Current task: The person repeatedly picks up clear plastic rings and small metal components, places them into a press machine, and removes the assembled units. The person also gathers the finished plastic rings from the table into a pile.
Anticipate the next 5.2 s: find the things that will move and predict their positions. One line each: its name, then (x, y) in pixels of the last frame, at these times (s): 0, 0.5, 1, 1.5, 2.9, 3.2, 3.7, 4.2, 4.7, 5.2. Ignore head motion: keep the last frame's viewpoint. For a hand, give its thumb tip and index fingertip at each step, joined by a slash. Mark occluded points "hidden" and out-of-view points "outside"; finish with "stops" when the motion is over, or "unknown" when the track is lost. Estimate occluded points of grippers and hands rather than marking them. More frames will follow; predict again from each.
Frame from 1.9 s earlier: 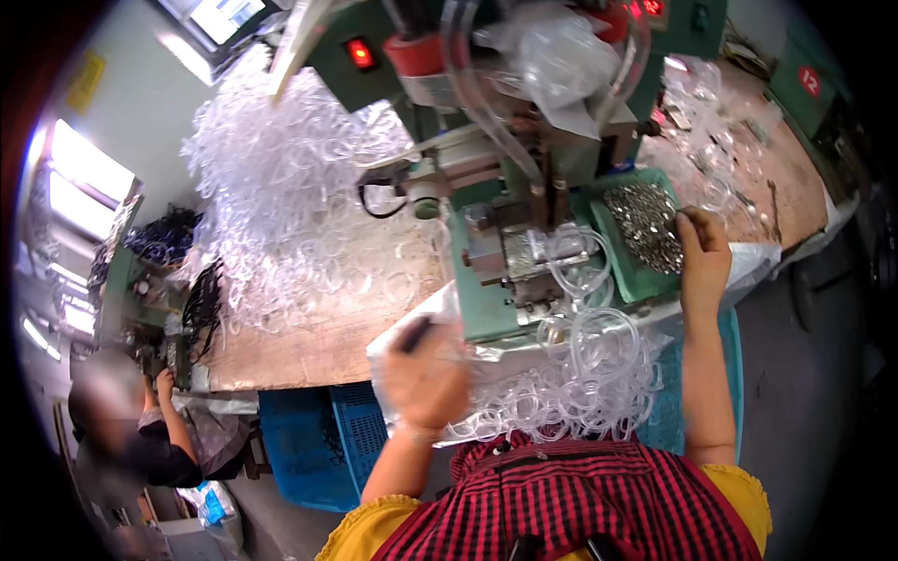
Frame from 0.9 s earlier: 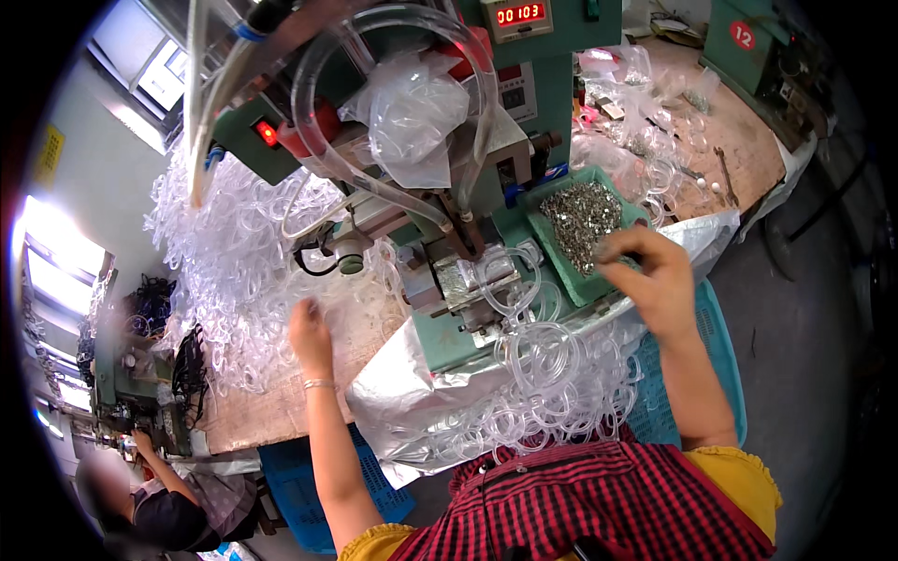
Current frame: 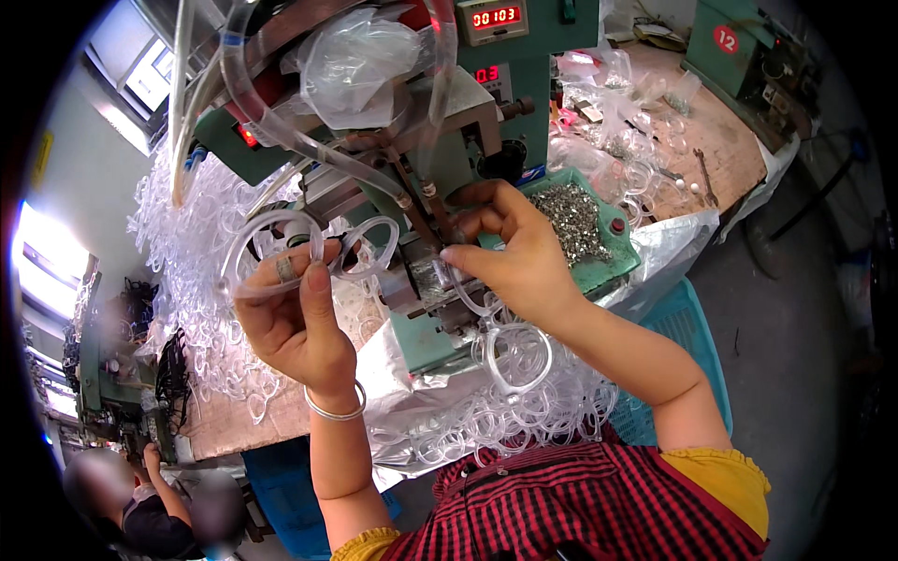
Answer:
clear plastic double ring: (309, 254) (334, 257) (507, 295) (551, 293) (508, 320) hidden hidden hidden hidden hidden
clear plastic double ring: hidden hidden hidden hidden (296, 304) (368, 299) (505, 309) (506, 319) stops
left hand: (313, 273)/(290, 261) (320, 287)/(292, 277) (497, 328)/(492, 338) (306, 383)/(292, 372) (284, 327)/(265, 312) (369, 310)/(368, 307) (489, 333)/(492, 337) (222, 371)/(218, 369) (319, 322)/(317, 332) (314, 326)/(308, 324)
right hand: (452, 259)/(459, 203) (461, 272)/(468, 210) (603, 244)/(607, 218) (579, 230)/(579, 222) (465, 248)/(465, 200) (485, 266)/(471, 222) (539, 238)/(536, 223) (553, 215)/(550, 204) (606, 258)/(603, 247) (470, 249)/(469, 198)

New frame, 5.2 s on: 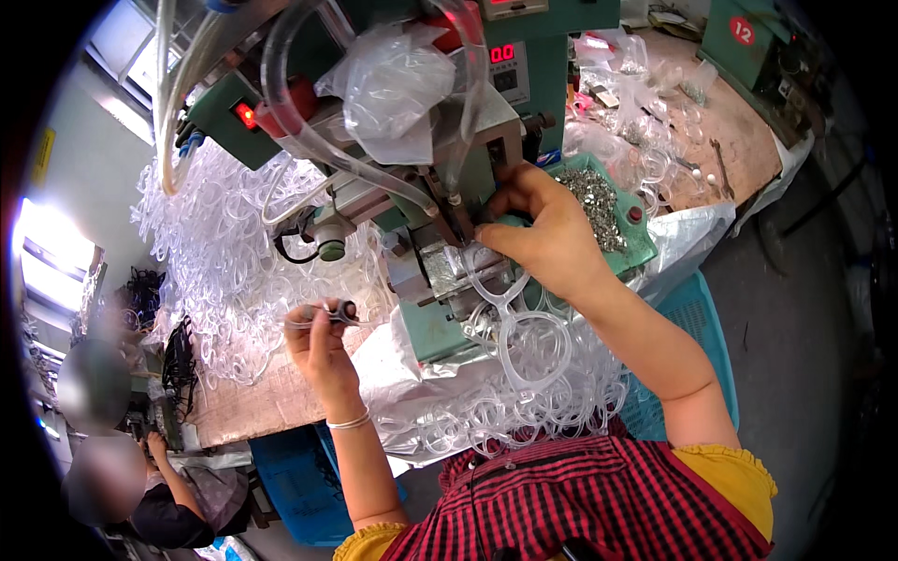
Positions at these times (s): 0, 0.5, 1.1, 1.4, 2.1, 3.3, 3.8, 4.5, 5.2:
clear plastic double ring: (333, 317) (420, 315) (520, 311) (520, 311) (520, 311) hidden hidden hidden hidden
clear plastic double ring: hidden hidden hidden hidden hidden (506, 293) (530, 310) stops
left hand: (320, 314)/(314, 311) (431, 311)/(426, 322) (469, 347)/(478, 343) (284, 341)/(278, 336) (327, 326)/(329, 314) (510, 316)/(503, 334) (336, 350)/(330, 343) (314, 291)/(310, 291) (283, 320)/(277, 314)
right hand: (484, 235)/(483, 182) (514, 236)/(506, 200) (546, 205)/(545, 204) (617, 206)/(616, 194) (588, 241)/(584, 226) (582, 227)/(583, 211) (593, 200)/(587, 191) (654, 265)/(654, 255) (480, 234)/(479, 178)

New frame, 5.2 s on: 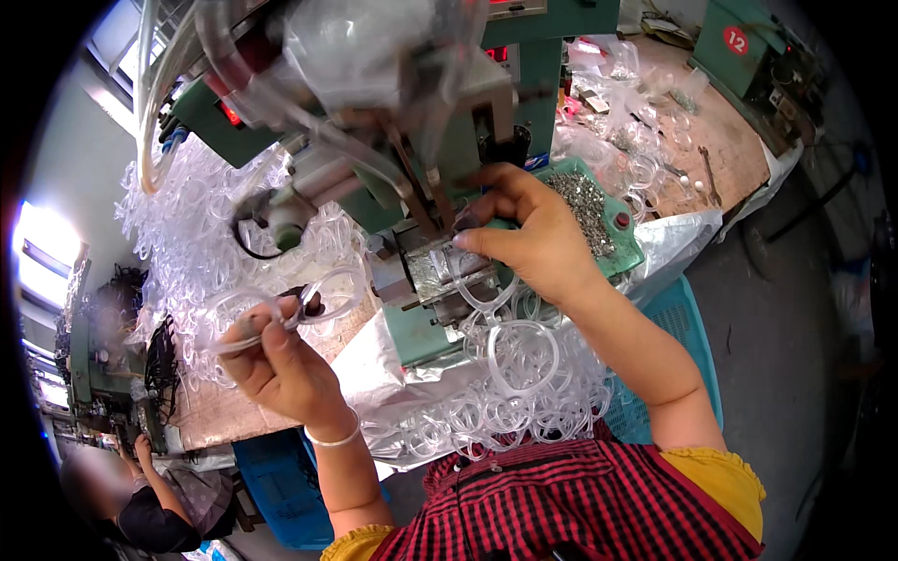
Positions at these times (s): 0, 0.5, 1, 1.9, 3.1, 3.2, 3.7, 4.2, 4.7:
clear plastic double ring: (283, 309) (353, 319) (285, 240) (311, 291) (511, 312) (511, 312) (511, 312) (502, 319) hidden
clear plastic double ring: hidden hidden hidden hidden hidden hidden (321, 290) (280, 311) (486, 299)
left hand: (263, 327)/(257, 321) (359, 335)/(337, 329) (273, 264)/(247, 256) (303, 307)/(289, 302) (211, 344)/(210, 337) (251, 319)/(252, 318) (315, 266)/(322, 269) (258, 325)/(244, 310) (481, 327)/(475, 338)
right hand: (461, 240)/(461, 183) (443, 251)/(454, 187) (442, 253)/(464, 172) (460, 278)/(432, 253) (594, 196)/(592, 186) (562, 188)/(559, 178) (574, 251)/(570, 237) (465, 242)/(462, 195) (548, 221)/(547, 196)

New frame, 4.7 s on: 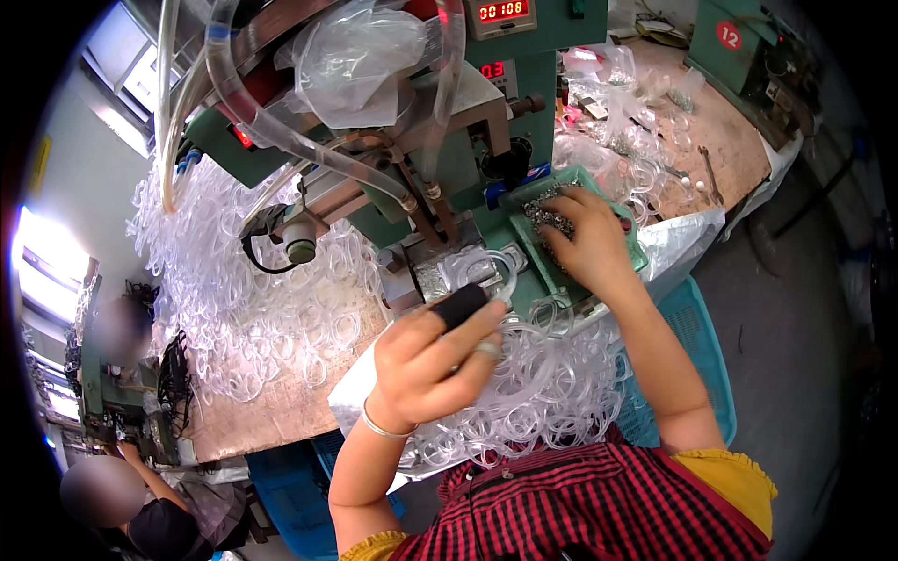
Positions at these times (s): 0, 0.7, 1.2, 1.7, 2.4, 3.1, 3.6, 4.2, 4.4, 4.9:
clear plastic double ring: (495, 306) (514, 320) (514, 320) (514, 320) hidden hidden hidden hidden hidden hidden
clear plastic double ring: hidden hidden hidden hidden (417, 329) (508, 321) (508, 321) (508, 321) (508, 321) hidden
clear plastic double ring: hidden hidden hidden hidden hidden hidden hidden hidden (317, 326) (337, 297)
left hand: (491, 333)/(486, 343) (363, 388)/(359, 380) (294, 356)/(286, 345) (314, 330)/(303, 337) (413, 327)/(405, 334) (425, 376)/(426, 375) (313, 318)/(319, 308) (311, 294)/(309, 289) (309, 324)/(305, 324) (337, 313)/(316, 306)
right hand: (554, 230)/(552, 205) (590, 222)/(585, 212) (585, 214)/(583, 202) (520, 252)/(516, 228) (521, 248)/(527, 212) (566, 224)/(569, 213) (572, 197)/(567, 187) (513, 241)/(506, 219) (473, 248)/(472, 199) (481, 271)/(469, 205)

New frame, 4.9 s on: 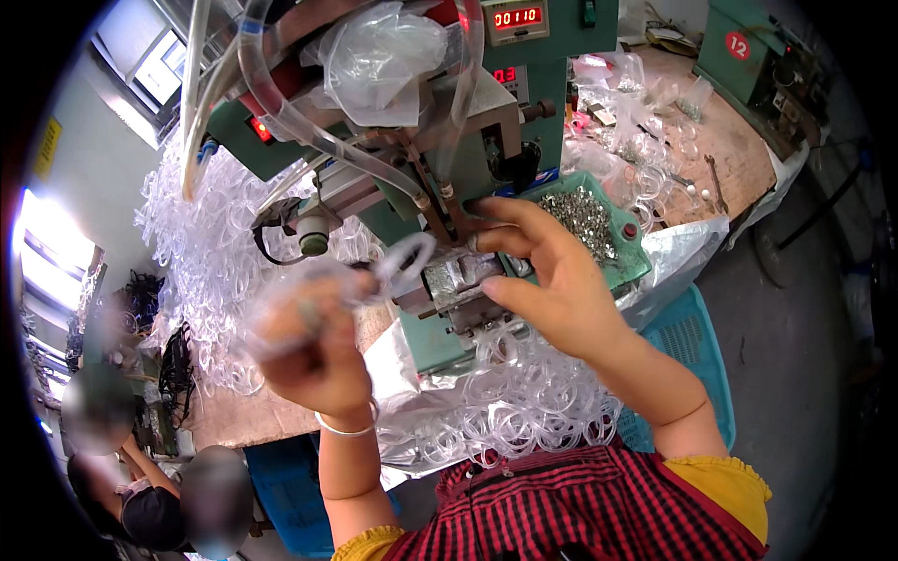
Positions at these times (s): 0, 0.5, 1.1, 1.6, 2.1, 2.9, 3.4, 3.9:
clear plastic double ring: (351, 289) (515, 311) (519, 319) (519, 319) (519, 319) hidden hidden hidden
clear plastic double ring: hidden hidden hidden hidden (333, 313) (517, 310) (533, 312) (533, 312)
left hand: (350, 305)/(329, 297) (503, 333)/(503, 343) (285, 322)/(278, 315) (318, 301)/(310, 301) (327, 309)/(326, 309) (512, 331)/(511, 341) (409, 378)/(407, 369) (298, 295)/(296, 302)
right hand: (492, 270)/(482, 205) (543, 218)/(544, 209) (578, 209)/(576, 197) (651, 270)/(651, 259) (484, 249)/(483, 207) (580, 239)/(580, 223) (597, 213)/(598, 200) (597, 226)/(597, 215)

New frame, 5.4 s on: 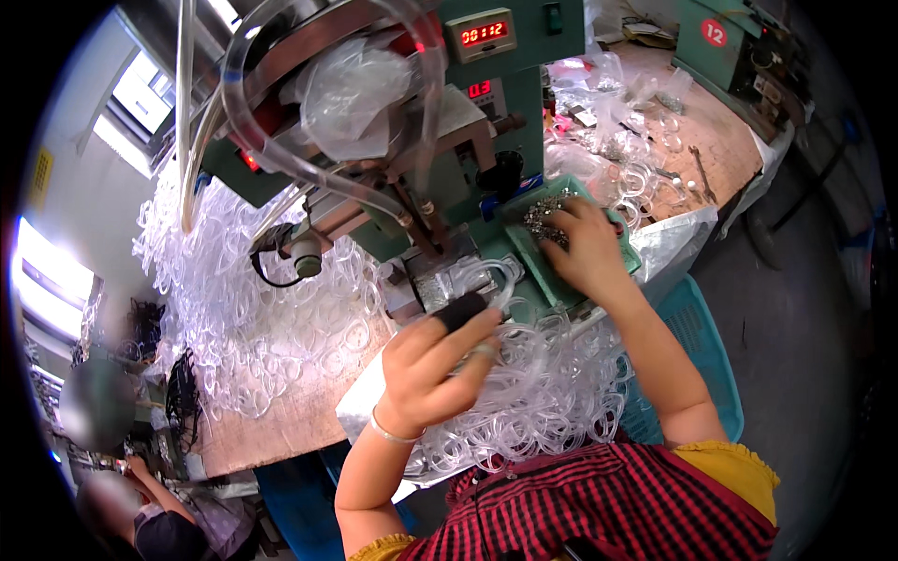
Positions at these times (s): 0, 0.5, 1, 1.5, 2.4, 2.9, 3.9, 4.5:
clear plastic double ring: hidden hidden hidden hidden (378, 331) (502, 314) (507, 329) (507, 329)
clear plastic double ring: hidden hidden hidden hidden hidden hidden (241, 383) (322, 341)
left hand: (477, 339)/(473, 352) (411, 407)/(411, 399) (324, 335)/(323, 322) (319, 339)/(314, 331) (379, 339)/(373, 340) (490, 351)/(492, 350) (232, 376)/(239, 375) (309, 334)/(298, 329)
right hand: (544, 244)/(542, 220) (574, 229)/(574, 218) (562, 235)/(559, 223) (574, 268)/(568, 256) (484, 280)/(485, 229) (568, 239)/(568, 226) (643, 268)/(641, 259) (507, 240)/(501, 222)

